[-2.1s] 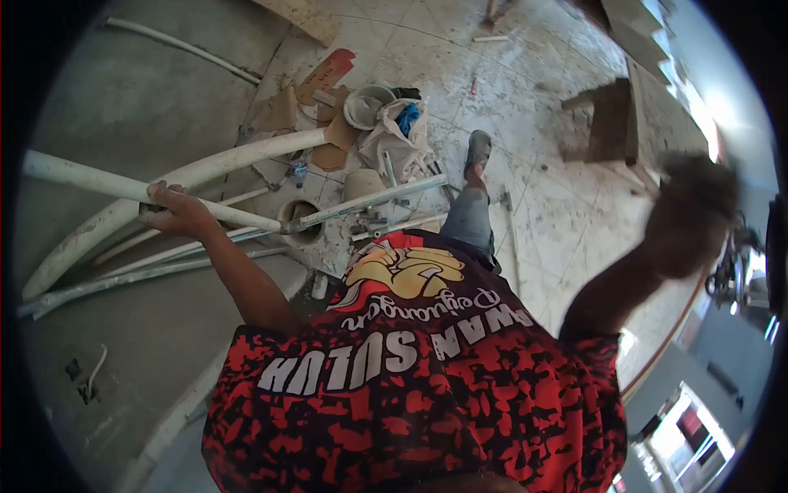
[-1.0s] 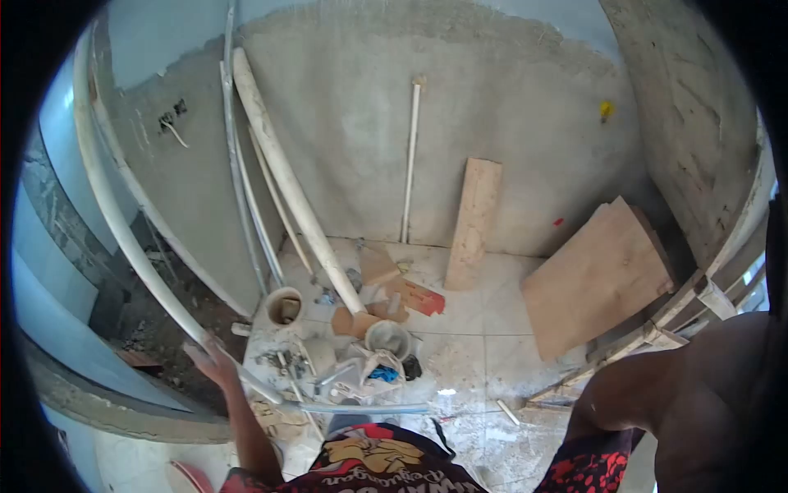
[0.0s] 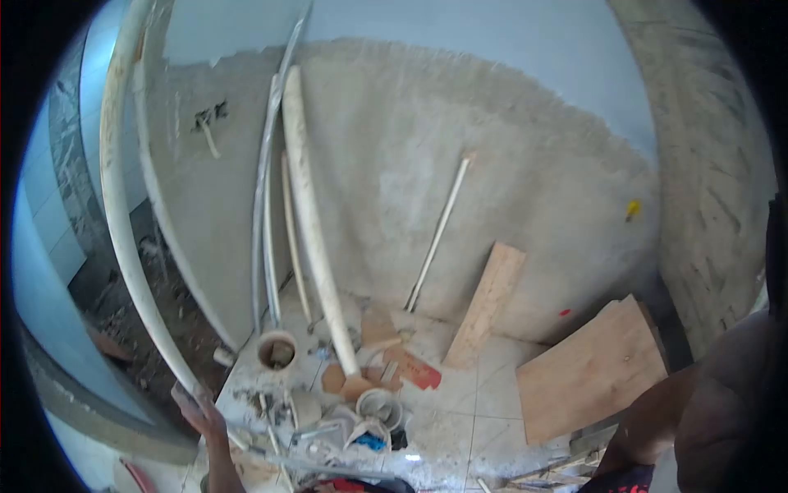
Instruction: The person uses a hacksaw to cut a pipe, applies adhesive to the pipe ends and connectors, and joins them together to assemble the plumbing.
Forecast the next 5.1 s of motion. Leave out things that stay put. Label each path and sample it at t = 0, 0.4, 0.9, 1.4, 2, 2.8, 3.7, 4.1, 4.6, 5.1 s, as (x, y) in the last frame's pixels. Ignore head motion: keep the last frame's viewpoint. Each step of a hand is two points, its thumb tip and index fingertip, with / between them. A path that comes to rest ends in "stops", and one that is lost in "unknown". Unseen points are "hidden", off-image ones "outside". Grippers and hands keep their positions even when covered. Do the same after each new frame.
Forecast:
white PVC pipe with grey elbow joint: (166, 348) (134, 390) (176, 477) outside outside (268, 450) (270, 450) (267, 451) (292, 450) (302, 453)
thin hacksaw blade: hidden hidden (308, 489) (308, 489) (308, 489) (308, 489) (308, 489) (306, 490) (305, 480) (325, 453)
left hand: (192, 386)/(184, 378) (169, 411)/(155, 410) outside outside outside (269, 457)/(262, 453) (273, 454)/(267, 450) (270, 456)/(265, 451) (292, 456)/(288, 452) (302, 459)/(298, 458)
right hand: (680, 396)/(693, 355) (536, 244)/(524, 228) (430, 436)/(433, 434) (398, 477)/(397, 472) (393, 475)/(391, 472) (292, 463)/(291, 462) (307, 458)/(306, 456) (313, 478)/(312, 476) (317, 472)/(314, 472) (349, 461)/(347, 459)

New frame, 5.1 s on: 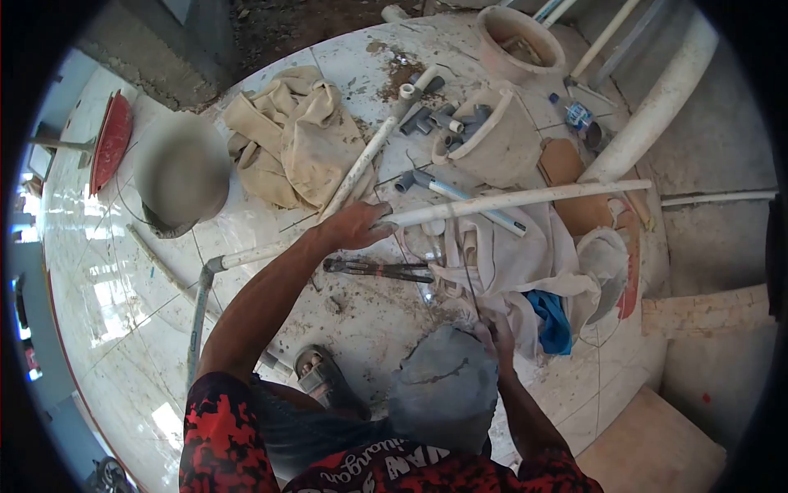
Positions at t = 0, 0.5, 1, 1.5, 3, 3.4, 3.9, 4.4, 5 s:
white PVC pipe with grey elbow joint: (406, 218) (421, 234) (426, 234) (416, 237) (422, 236) (420, 237) (414, 249) (408, 246) (407, 251)
thin hacksaw blade: (467, 269) (431, 204) (440, 212) (400, 216) (406, 214) (407, 214) (397, 226) (409, 208) (394, 232)
left hand: (394, 231)/(384, 219) (420, 250)/(412, 225) (420, 251)/(414, 227) (413, 255)/(404, 228) (408, 239)/(400, 237) (409, 243)/(398, 237) (403, 250)/(392, 246) (400, 242)/(390, 249) (398, 253)/(384, 257)
right hand: (478, 325)/(478, 313) (443, 260)/(438, 258) (454, 257)/(447, 260) (430, 261)/(435, 249) (428, 264)/(427, 265) (425, 264)/(425, 268) (426, 259)/(425, 257) (430, 267)/(428, 266) (416, 272)/(415, 273)

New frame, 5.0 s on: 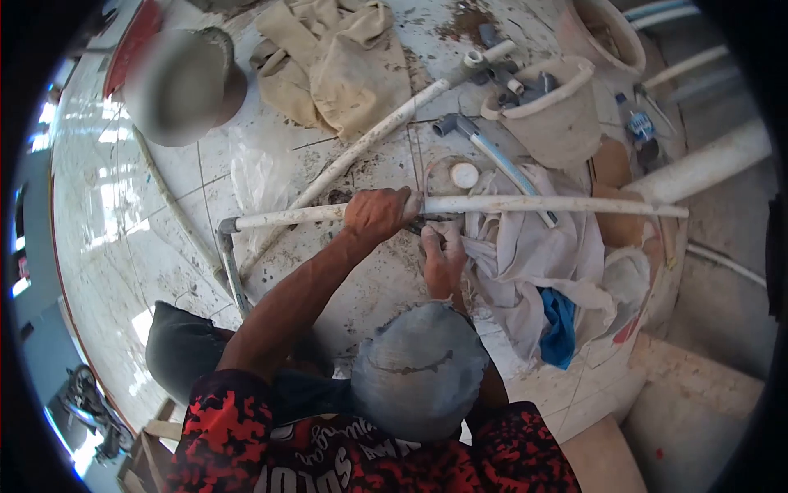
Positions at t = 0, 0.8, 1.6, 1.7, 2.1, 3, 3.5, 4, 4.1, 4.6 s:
thin hacksaw blade: (422, 179) (421, 198) (422, 161) (421, 181) (420, 192) (421, 200) (421, 175) (423, 182) (424, 168) (424, 190)
right hand: (433, 231)/(430, 232) (427, 237)/(427, 237) (423, 210)/(428, 201) (425, 242)/(430, 235) (429, 240)/(431, 241) (431, 246)/(435, 235) (427, 220)/(430, 219) (430, 231)/(434, 228) (423, 212)/(429, 200) (428, 237)/(431, 238)

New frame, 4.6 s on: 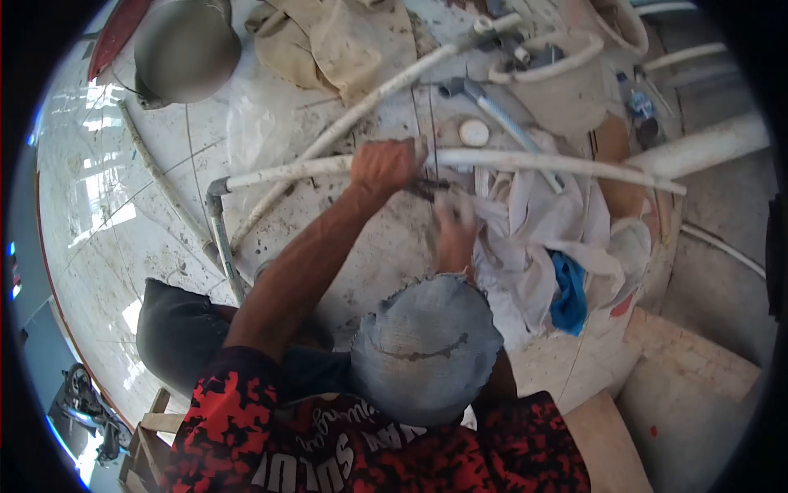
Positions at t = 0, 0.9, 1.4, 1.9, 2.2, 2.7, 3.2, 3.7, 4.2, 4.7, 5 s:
white PVC pipe with grey elbow joint: (435, 157) (437, 158) (437, 160) (439, 162) (437, 161) (435, 156) (426, 170) (462, 147) (499, 141) (511, 120) (511, 128)
thin hacksaw blade: (435, 148) (437, 162) (436, 148) (438, 138) (436, 147) (435, 156) (426, 145) (459, 127) (499, 100) (512, 83) (511, 90)
left hand: (423, 149)/(407, 152) (424, 148)/(407, 150) (423, 153)/(407, 155) (426, 158)/(406, 162) (428, 153)/(406, 163) (425, 146)/(401, 153) (416, 164)/(398, 166) (436, 143)/(415, 143) (486, 136)/(477, 115) (501, 115)/(491, 100) (504, 115)/(489, 105)
right hand: (440, 196)/(441, 198) (442, 202)/(442, 199) (440, 204)/(441, 207) (447, 190)/(450, 182) (441, 202)/(454, 187) (441, 208)/(442, 214) (433, 189)/(436, 192) (464, 166)/(472, 152) (497, 160)/(494, 159) (514, 139)/(509, 142) (512, 146)/(510, 147)

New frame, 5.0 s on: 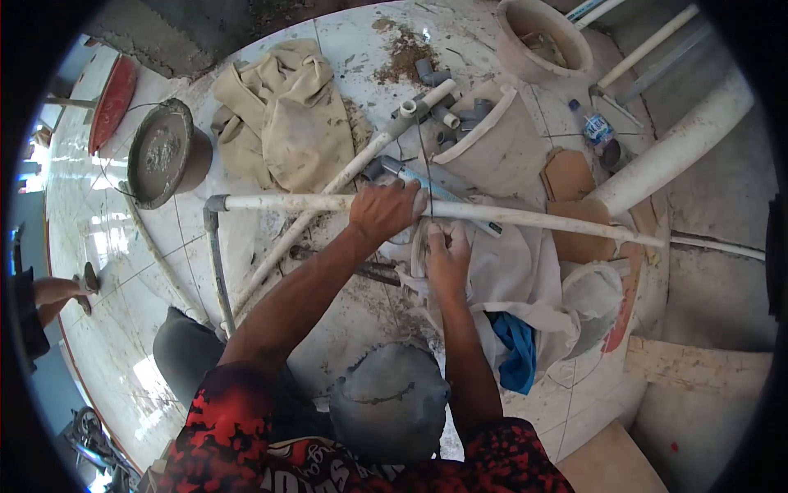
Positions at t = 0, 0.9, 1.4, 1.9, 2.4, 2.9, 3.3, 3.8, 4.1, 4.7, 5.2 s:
thin hacksaw blade: (427, 170) (429, 180) (428, 183) (432, 201) (428, 167) (429, 197) (432, 185) (431, 210) (432, 215) (431, 222) (433, 200)
left hand: (424, 197)/(411, 190) (418, 203)/(410, 193) (418, 204)/(409, 196) (421, 207)/(410, 197) (415, 214)/(409, 202) (419, 207)/(409, 198) stops
right hand: (434, 227)/(435, 226) (432, 238)/(433, 243) (433, 239)/(434, 242) (435, 253)/(436, 253) (433, 240)/(433, 234) (435, 253)/(433, 252) (434, 241)/(435, 245) (433, 258)/(432, 258) (438, 271)/(435, 266) (430, 269)/(430, 269) (429, 252)/(432, 245)

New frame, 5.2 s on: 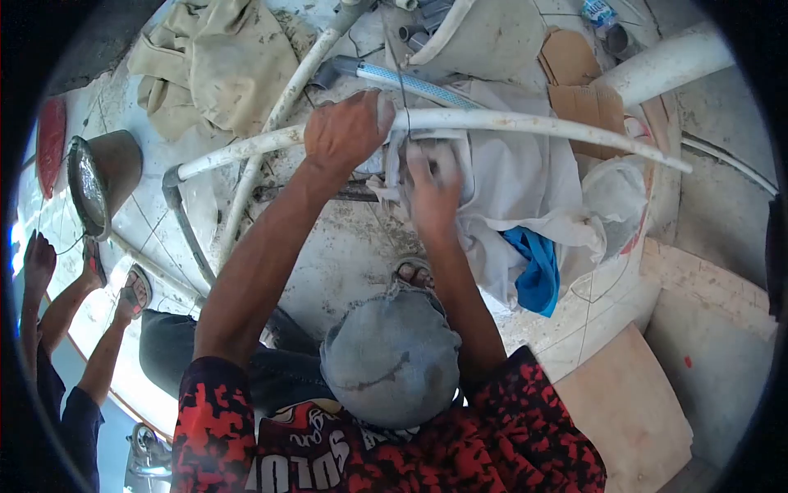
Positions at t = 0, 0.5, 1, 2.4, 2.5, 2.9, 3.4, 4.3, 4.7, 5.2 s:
white PVC pipe with grey elbow joint: (404, 120) (404, 121) (404, 123) (404, 126) (404, 126) (405, 128) (404, 127) (403, 140) (402, 145) (399, 148)
thin hacksaw blade: (403, 92) (404, 96) (407, 114) (402, 87) (404, 103) (404, 97) (407, 106) (409, 108) (412, 119) (410, 116)
left hand: (389, 108)/(374, 101) (388, 107)/(373, 101) (388, 101)/(370, 103) (388, 109)/(371, 109) (387, 104)/(371, 107) (389, 109)/(376, 107) (388, 107)/(372, 108) (388, 158)/(389, 124) (390, 164)/(388, 129) (393, 167)/(390, 143)
right hand: (410, 159)/(412, 149) (415, 147)/(416, 148) (418, 175)/(418, 175) (408, 151)/(410, 149) (417, 173)/(420, 167) (416, 154)/(417, 155) (416, 170)/(417, 177) (425, 179)/(427, 184) (426, 192)/(424, 191) (420, 169)/(422, 171)

